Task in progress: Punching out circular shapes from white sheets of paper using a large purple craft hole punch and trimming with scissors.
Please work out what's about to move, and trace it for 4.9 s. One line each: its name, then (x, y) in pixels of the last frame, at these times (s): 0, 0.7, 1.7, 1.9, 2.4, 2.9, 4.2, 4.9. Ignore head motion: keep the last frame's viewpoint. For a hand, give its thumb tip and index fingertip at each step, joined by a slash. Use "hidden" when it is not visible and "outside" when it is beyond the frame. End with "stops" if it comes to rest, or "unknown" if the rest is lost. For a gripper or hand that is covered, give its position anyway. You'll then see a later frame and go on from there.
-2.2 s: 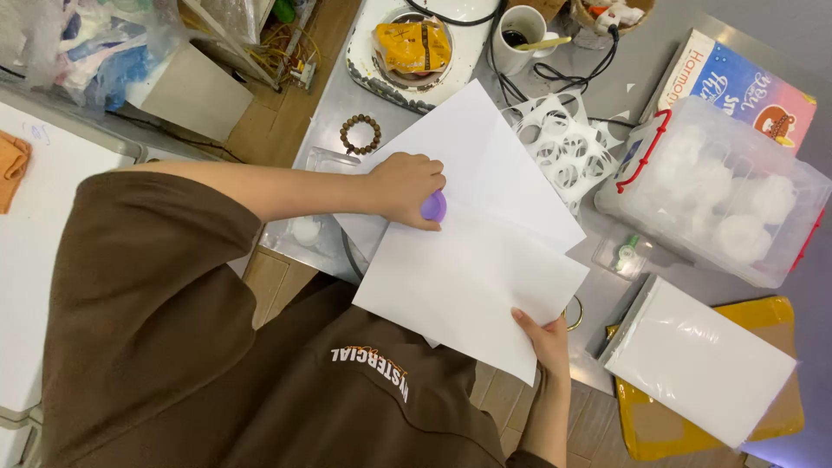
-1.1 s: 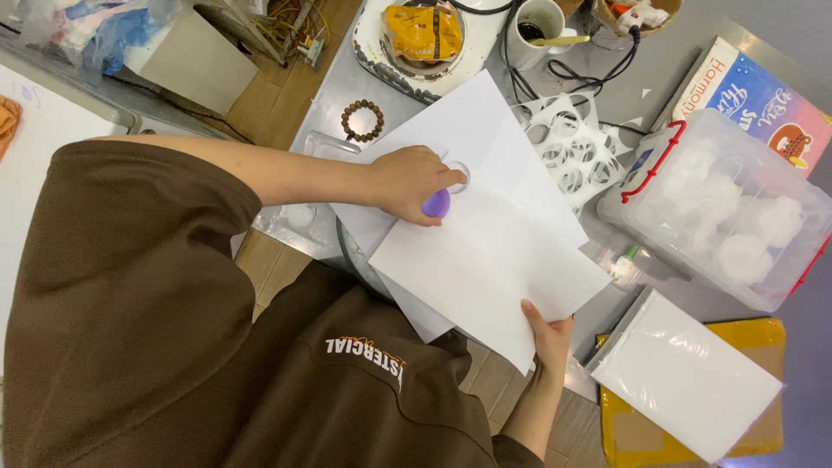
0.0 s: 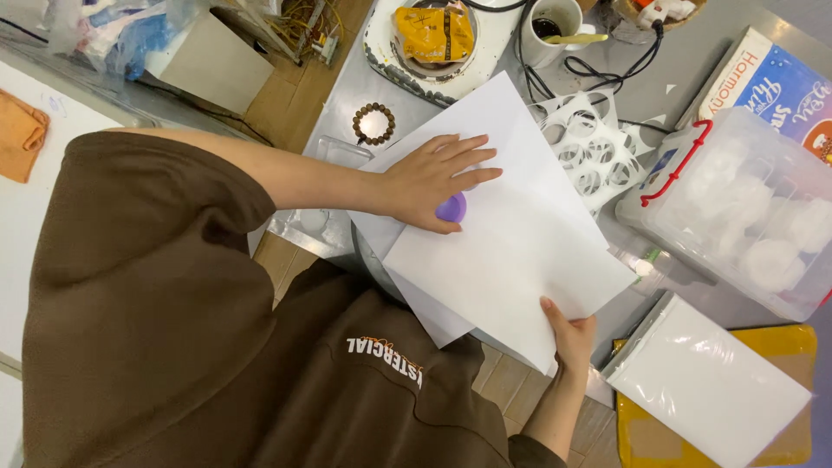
white paper sheet with round holes: (507, 260) (527, 243) (530, 240) (552, 239) (583, 256) (580, 250) (543, 206) (545, 207)
left hand: (456, 230)/(499, 170) (455, 230)/(487, 176) (454, 227)/(483, 174) (459, 228)/(487, 168) (461, 227)/(486, 170) (460, 228)/(486, 172) (459, 226)/(483, 177) (449, 206)/(466, 196)
right hand: (544, 301)/(556, 288) (560, 288)/(574, 276) (564, 285)/(578, 271) (583, 288)/(601, 275) (606, 302)/(629, 289) (605, 293)/(633, 277) (576, 249)/(593, 234) (575, 251)/(589, 240)

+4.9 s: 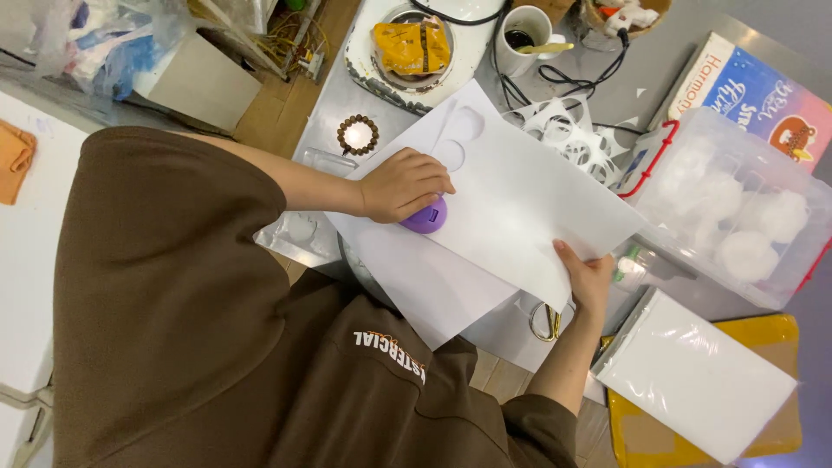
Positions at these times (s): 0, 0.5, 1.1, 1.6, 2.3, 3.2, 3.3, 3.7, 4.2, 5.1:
purple craft hole punch: (422, 211) (409, 223) (374, 221) (374, 221) (411, 206) (436, 195) (438, 192) (431, 191) stops
white paper sheet with round holes: (526, 202) (579, 250) (541, 230) (476, 273) (460, 283) (440, 265) (442, 264) (444, 260) (466, 254) (455, 240)
left hand: (432, 201)/(448, 191) (425, 240)/(426, 215) (435, 255)/(438, 231) (411, 253)/(413, 231) (438, 187)/(435, 182) (445, 218)/(450, 176) (443, 210)/(447, 179) (439, 203)/(438, 178) (441, 200)/(465, 151) (435, 206)/(450, 175)
right hand: (557, 242)/(571, 231) (594, 316)/(619, 307) (487, 319)/(512, 311) (501, 311)/(514, 295) (482, 311)/(487, 299) (471, 285)/(475, 275) (473, 284)/(474, 277) (473, 282)/(475, 275) (484, 279)/(484, 270) (481, 263)/(484, 253)

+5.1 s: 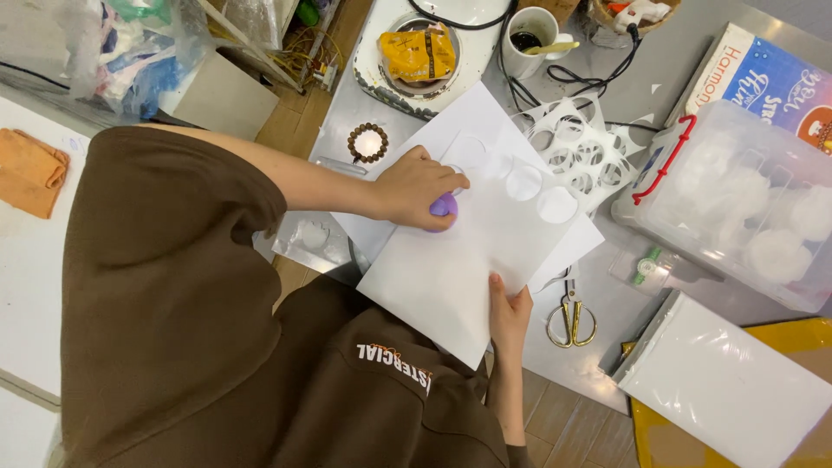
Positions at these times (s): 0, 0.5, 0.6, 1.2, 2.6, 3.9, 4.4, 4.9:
purple craft hole punch: (439, 203) (440, 199) (440, 194) (441, 198) (437, 213) (441, 214) (431, 217) (405, 210)
white paper sheet with round holes: (468, 251) (476, 246) (489, 236) (494, 220) (527, 220) (512, 196) (510, 198) (604, 284)
left hand: (447, 219)/(462, 188) (448, 217)/(461, 179) (449, 216)/(467, 173) (449, 217)/(465, 175) (459, 220)/(470, 185) (458, 199)/(472, 181) (447, 203)/(459, 184) (448, 282)/(440, 248)
right hand: (494, 273)/(497, 263) (496, 275)/(499, 266) (504, 274)/(508, 266) (510, 250)/(513, 242) (541, 258)/(549, 248) (536, 226)/(538, 219) (530, 231)/(535, 223) (567, 319)/(582, 310)

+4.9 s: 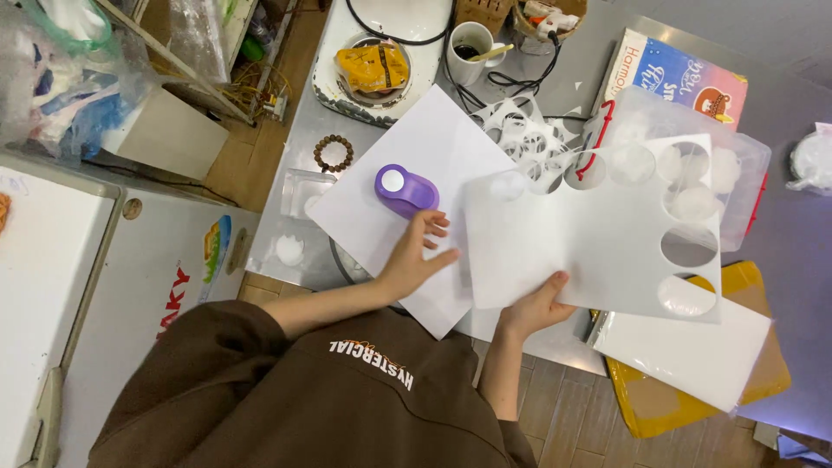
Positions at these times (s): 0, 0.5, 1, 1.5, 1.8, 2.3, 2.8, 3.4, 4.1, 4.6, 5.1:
purple craft hole punch: (406, 191) (406, 191) (419, 196) (416, 200) (415, 199) (418, 201) (421, 198) (423, 193) (430, 187) (437, 183) (415, 195)
white paper sheet with round holes: (588, 234) (512, 305) (500, 315) (503, 300) (513, 294) (513, 286) (483, 269) (481, 238) (532, 181) (544, 209) (526, 293)
left hand: (454, 249)/(443, 220) (461, 237)/(460, 210) (433, 186)/(432, 159) (433, 202)/(420, 184) (434, 199)/(424, 182) (436, 199)/(426, 182) (438, 194)/(426, 178) (440, 199)/(417, 183) (446, 190)/(438, 171) (465, 184)/(450, 160) (420, 207)/(411, 179)
right hand: (562, 270)/(572, 262) (517, 304)/(531, 288) (501, 307)/(498, 302) (490, 296)/(489, 291) (495, 295)/(492, 290) (496, 293)/(491, 289) (473, 286)/(465, 286) (472, 281)/(464, 285) (479, 270)/(466, 282) (496, 278)/(484, 287) (526, 304)/(528, 296)

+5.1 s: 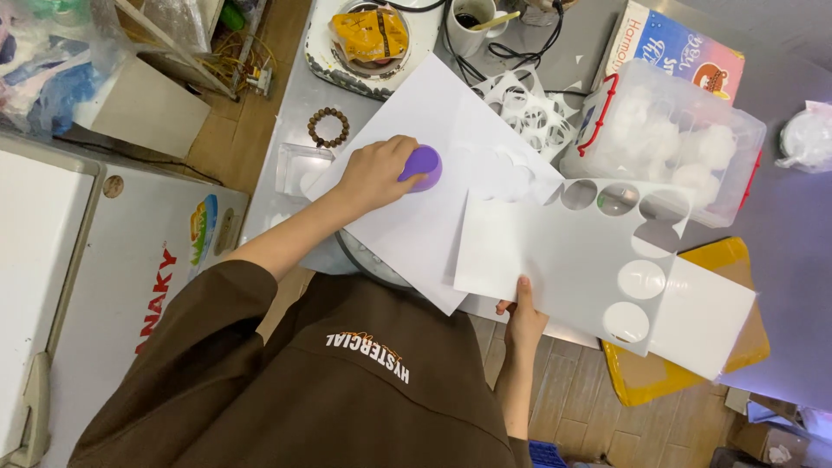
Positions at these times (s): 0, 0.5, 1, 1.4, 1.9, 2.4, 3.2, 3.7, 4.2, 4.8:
purple craft hole punch: (417, 166) (383, 154) (377, 168) (382, 161) (399, 140) (421, 177) (392, 134) (379, 110) stops
white paper sheet with round holes: (568, 256) (520, 243) (480, 224) (473, 201) stops
white paper circle: hidden hidden hidden hidden (413, 137) (437, 191) (480, 195) (462, 233) (438, 236) (374, 243)
white paper circle: hidden hidden hidden hidden hidden hidden (383, 197) (377, 196) (371, 196) (357, 243)
left hand: (424, 178)/(414, 149) (368, 129)/(375, 141) (368, 152)/(368, 150) (377, 151)/(367, 141) (371, 114)/(400, 118) (404, 145)/(425, 157) (388, 120)/(385, 112) (396, 196)/(377, 166) (375, 199)/(367, 196) (355, 242)/(363, 212)
right hand: (525, 277)/(526, 269) (496, 270)/(501, 267) (500, 279)/(498, 281) (507, 277)/(512, 289) (443, 221)/(446, 210) (418, 209)/(443, 178) (476, 209)/(481, 204) (459, 239)/(470, 219) (440, 236)/(445, 227) (369, 247)/(373, 235)

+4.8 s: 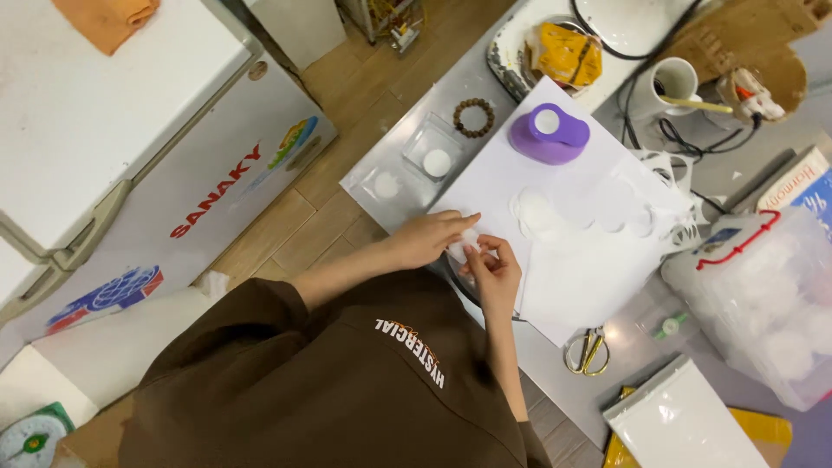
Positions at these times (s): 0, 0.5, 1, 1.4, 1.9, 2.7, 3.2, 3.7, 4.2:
white paper sheet with round holes: (598, 254) (598, 254) (598, 254) (600, 265) (643, 279) (663, 308) (655, 317) (654, 319) (651, 323)
white paper circle: (464, 246) (383, 187) (395, 190) stops
small stack of white paper circles: (536, 214) (536, 214) (536, 214) (536, 214) (541, 230) (531, 228) (532, 232) (441, 138) hidden
left hand: (458, 238)/(480, 216) (381, 180)/(379, 173) (371, 159)/(367, 153) (478, 197)/(476, 196) (547, 264)/(577, 237) (513, 241)/(532, 206) (512, 231)/(547, 225) (436, 146)/(453, 129) (431, 133)/(452, 113)
right hand: (469, 249)/(476, 240) (473, 278)/(476, 267) (579, 319)/(579, 314) (628, 346)/(589, 318) (611, 300)/(618, 293) (626, 323)/(629, 319) (621, 327)/(619, 326) (618, 328)/(625, 323) (615, 332)/(620, 328)

